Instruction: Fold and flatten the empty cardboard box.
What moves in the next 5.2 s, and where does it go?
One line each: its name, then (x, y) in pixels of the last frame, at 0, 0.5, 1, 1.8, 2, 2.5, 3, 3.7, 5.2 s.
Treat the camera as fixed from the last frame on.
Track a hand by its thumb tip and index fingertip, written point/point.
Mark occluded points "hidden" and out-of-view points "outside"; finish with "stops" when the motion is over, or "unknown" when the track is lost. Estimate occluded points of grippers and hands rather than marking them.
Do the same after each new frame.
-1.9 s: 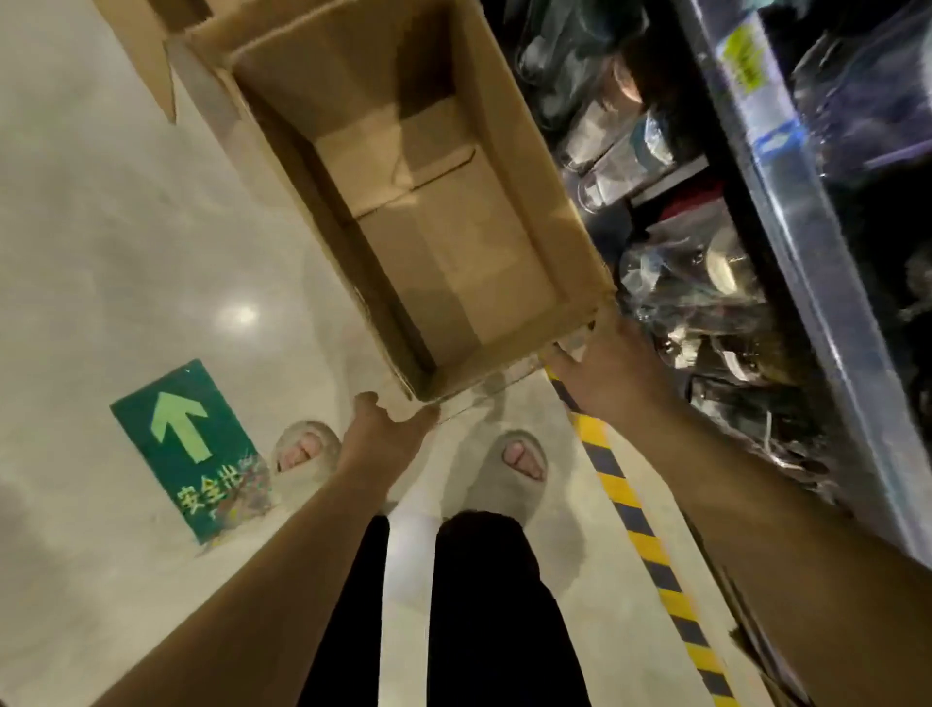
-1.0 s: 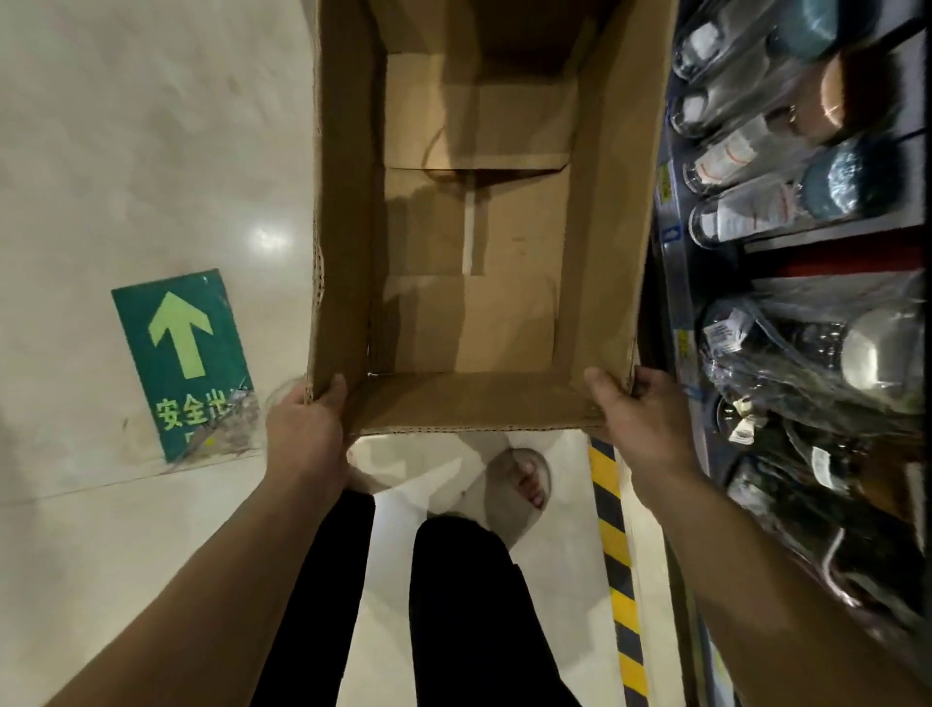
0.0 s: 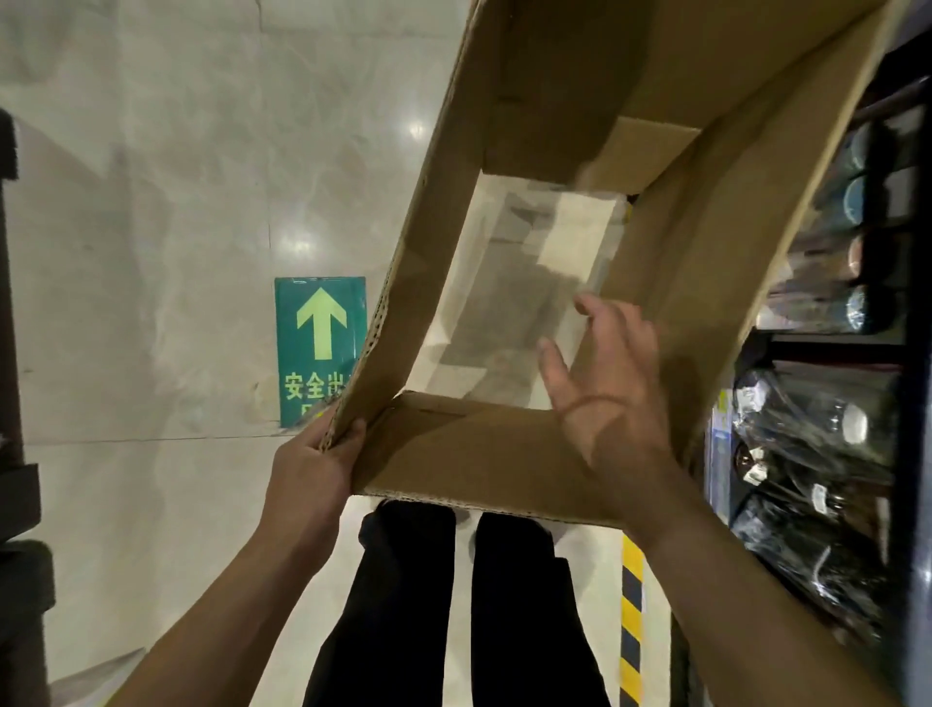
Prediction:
yellow and white printed cake carton: (582, 255) (542, 281) (600, 284) (526, 294) (534, 315) (609, 423) (570, 391) (555, 392) (527, 372)
left hand: (356, 407)/(368, 395) (346, 440)/(340, 413) (621, 398)/(591, 289) (422, 330)/(440, 300) (423, 325)/(435, 302) (509, 437)/(491, 407) (512, 447)/(501, 426) (500, 370)/(472, 340) (507, 32)/(487, 20)
right hand: (547, 331)/(580, 284) (604, 350)/(603, 336) (608, 282)/(589, 278) (681, 308)/(635, 315) (694, 316)/(675, 338) (729, 425)/(763, 426) (638, 431)/(662, 436) (621, 412)/(639, 418) (648, 67)/(680, 82)

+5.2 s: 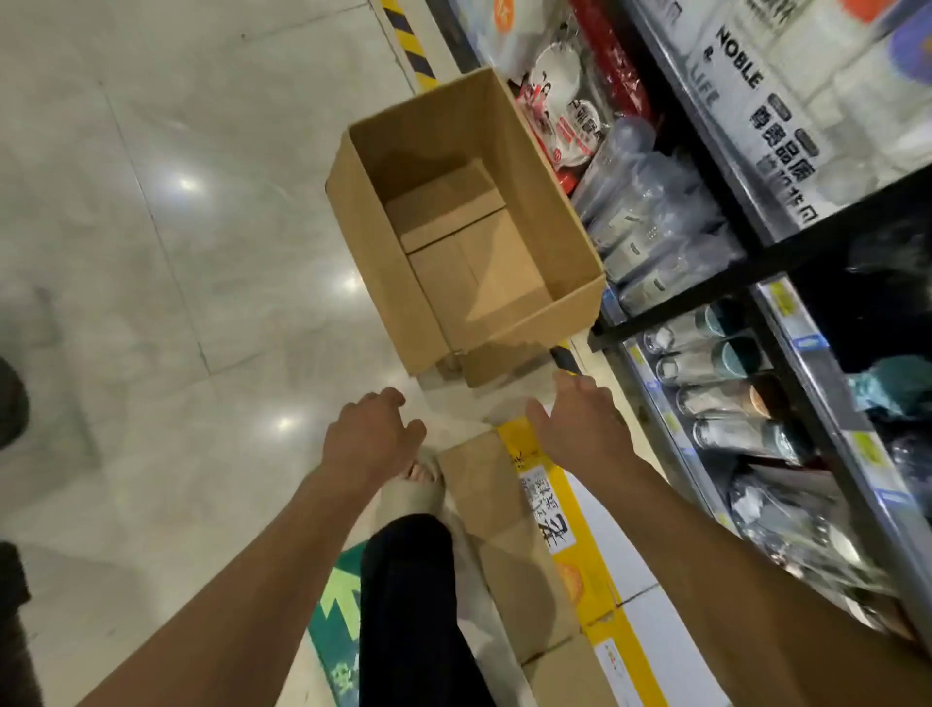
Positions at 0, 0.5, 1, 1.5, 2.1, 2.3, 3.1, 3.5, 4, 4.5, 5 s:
brown cardboard box with orange print: (466, 233) (473, 240) (447, 263) (435, 259) (482, 236) (479, 243) (408, 276) (420, 287) (436, 285) (345, 297) (357, 308)
left hand: (418, 418)/(398, 396) (450, 329)/(420, 322) (357, 335)/(363, 321) (305, 313)/(302, 300) (202, 280)/(213, 272) (177, 283)/(188, 272) (151, 339)/(154, 319) (190, 234)/(210, 190) (305, 281)/(292, 199) (164, 200)/(177, 173) (116, 190)/(156, 176)
right hand: (532, 398)/(559, 377) (494, 309)/(504, 313) (461, 332)/(479, 351) (452, 329)/(470, 318) (314, 307)/(353, 284) (307, 320)/(352, 313) (394, 230)/(395, 212) (379, 216)/(378, 195) (317, 205)/(317, 182) (350, 210)/(412, 227) (419, 217)/(431, 241)

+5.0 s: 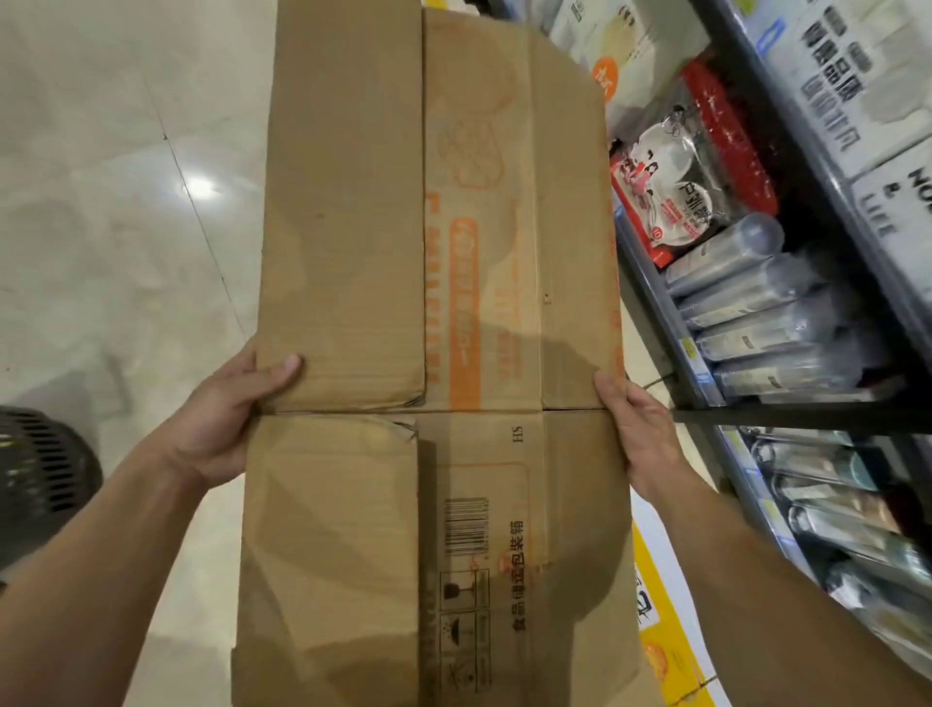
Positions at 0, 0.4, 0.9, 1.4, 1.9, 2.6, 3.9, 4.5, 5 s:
brown cardboard box with orange print: (437, 379) (485, 394) (575, 528) outside outside outside outside (691, 704) outside
left hand: (297, 364)/(325, 334) (340, 382)/(314, 400) (378, 585)/(342, 576) outside outside outside outside/(585, 705) outside outside
right hand: (595, 371)/(585, 376) (631, 367)/(634, 371) (783, 545)/(809, 554) outside outside outside (764, 676)/(773, 679) (753, 666)/(750, 652) (749, 676)/(747, 669)

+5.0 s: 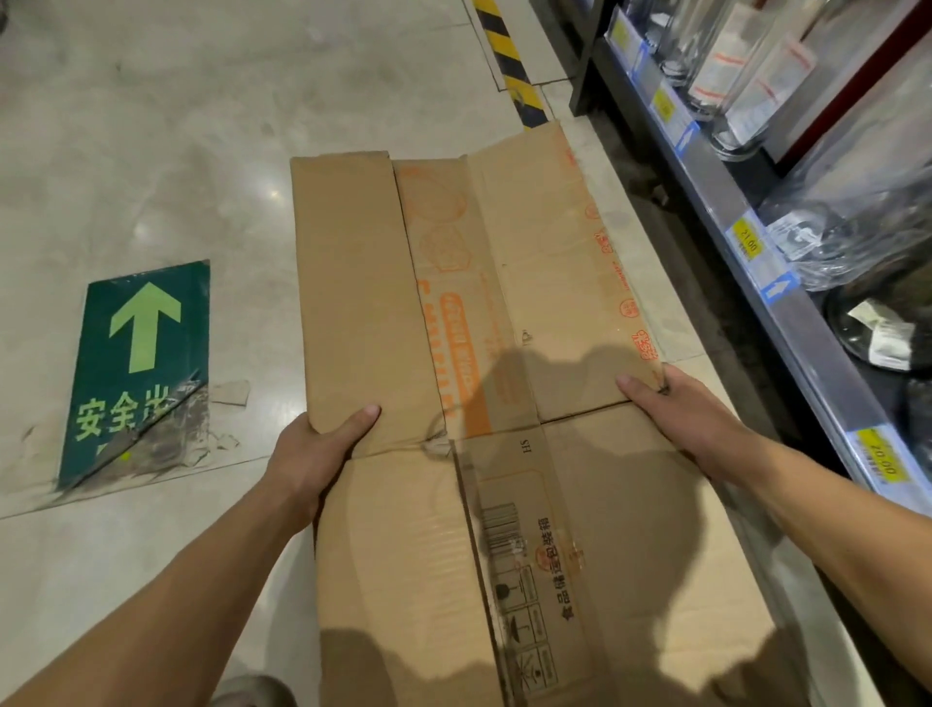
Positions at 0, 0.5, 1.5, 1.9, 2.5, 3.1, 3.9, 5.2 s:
brown cardboard box with orange print: (502, 415) (481, 387) hidden hidden hidden hidden hidden hidden
left hand: (376, 401)/(358, 407) (312, 351)/(274, 353) unknown
right hand: (617, 372)/(621, 377) (659, 343)/(662, 360) unknown

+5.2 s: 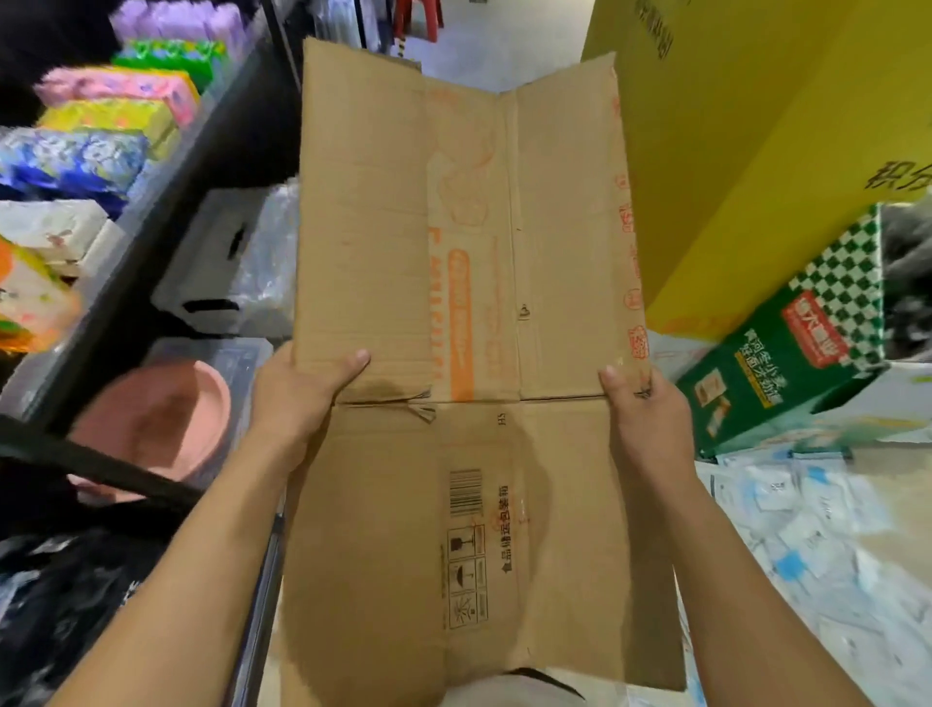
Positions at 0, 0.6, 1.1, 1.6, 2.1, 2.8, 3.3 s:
brown cardboard box with orange print: (473, 379) (527, 210) (553, 206) (543, 278) (531, 313) (524, 324) (529, 314)
left hand: (367, 353)/(343, 350) (461, 186)/(443, 188) (507, 194)/(493, 200) (505, 272)/(495, 273) (501, 308)/(492, 309) (495, 311)/(483, 301) (498, 309)/(490, 308)
right hand: (610, 365)/(615, 378) (614, 213)/(620, 219) (613, 212)/(619, 219) (586, 281)/(589, 286) (567, 315)/(570, 322) (560, 321)/(565, 326) (564, 319)/(575, 319)

